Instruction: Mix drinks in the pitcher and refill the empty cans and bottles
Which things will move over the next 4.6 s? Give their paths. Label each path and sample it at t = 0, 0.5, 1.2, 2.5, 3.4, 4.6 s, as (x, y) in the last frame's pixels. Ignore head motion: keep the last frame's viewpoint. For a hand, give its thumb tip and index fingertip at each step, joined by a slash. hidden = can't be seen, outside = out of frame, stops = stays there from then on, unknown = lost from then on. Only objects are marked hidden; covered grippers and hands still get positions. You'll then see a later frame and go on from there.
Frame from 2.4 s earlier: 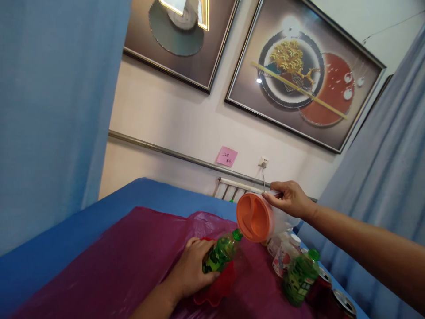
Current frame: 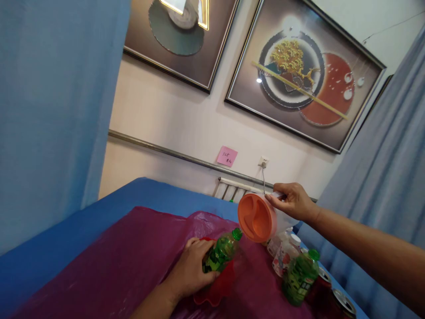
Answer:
clear pitcher with orange lid: (266, 217) (266, 217) (266, 217) (265, 217) (263, 217) (265, 239)
green plastic bottle: (221, 253) (221, 252) (222, 252) (222, 253) (221, 252) (221, 243)
left hand: (215, 276)/(218, 253) (215, 276)/(218, 255) (215, 276)/(219, 253) (216, 276)/(221, 251) (214, 275)/(220, 253) (213, 256)/(210, 233)
right hand: (266, 197)/(283, 202) (266, 197)/(283, 203) (268, 197)/(284, 203) (266, 196)/(282, 201) (266, 197)/(282, 204) (292, 230)/(288, 244)

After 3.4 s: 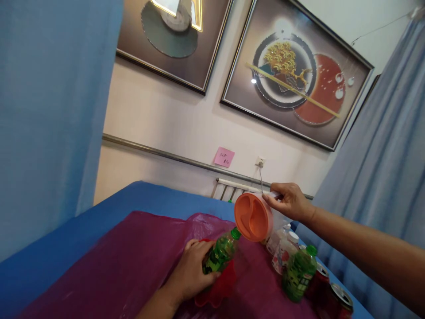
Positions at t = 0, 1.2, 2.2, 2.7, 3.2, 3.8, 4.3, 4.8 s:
clear pitcher with orange lid: (261, 216) (264, 238) (269, 240) stops
green plastic bottle: (220, 253) (219, 245) (226, 242) (247, 252) (331, 289) (320, 284) (325, 282) (325, 282)
left hand: (215, 277)/(220, 255) (213, 258)/(209, 235) (218, 256)/(209, 228) (233, 275)/(225, 237) (223, 249)/(218, 237) (211, 243)/(208, 237) (210, 233)/(200, 214) (211, 218)/(188, 190)
right hand: (264, 197)/(279, 203) (289, 228)/(286, 242) (244, 296)/(255, 260) (226, 284)/(235, 249) (315, 301)/(323, 291) (308, 289)/(315, 284) (307, 314)/(315, 292) (287, 244)/(325, 230)

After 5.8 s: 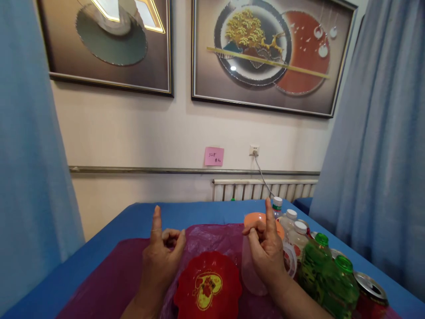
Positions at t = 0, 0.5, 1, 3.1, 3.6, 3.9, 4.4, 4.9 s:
clear pitcher with orange lid: (257, 253) (257, 253) (257, 253) (257, 253) (257, 253) (257, 253) (257, 253) (256, 240)
left hand: (184, 230)/(153, 208) (182, 233)/(156, 211) (167, 263)/(162, 248) unknown
right hand: (252, 229)/(270, 201) (256, 240)/(274, 213) outside unknown

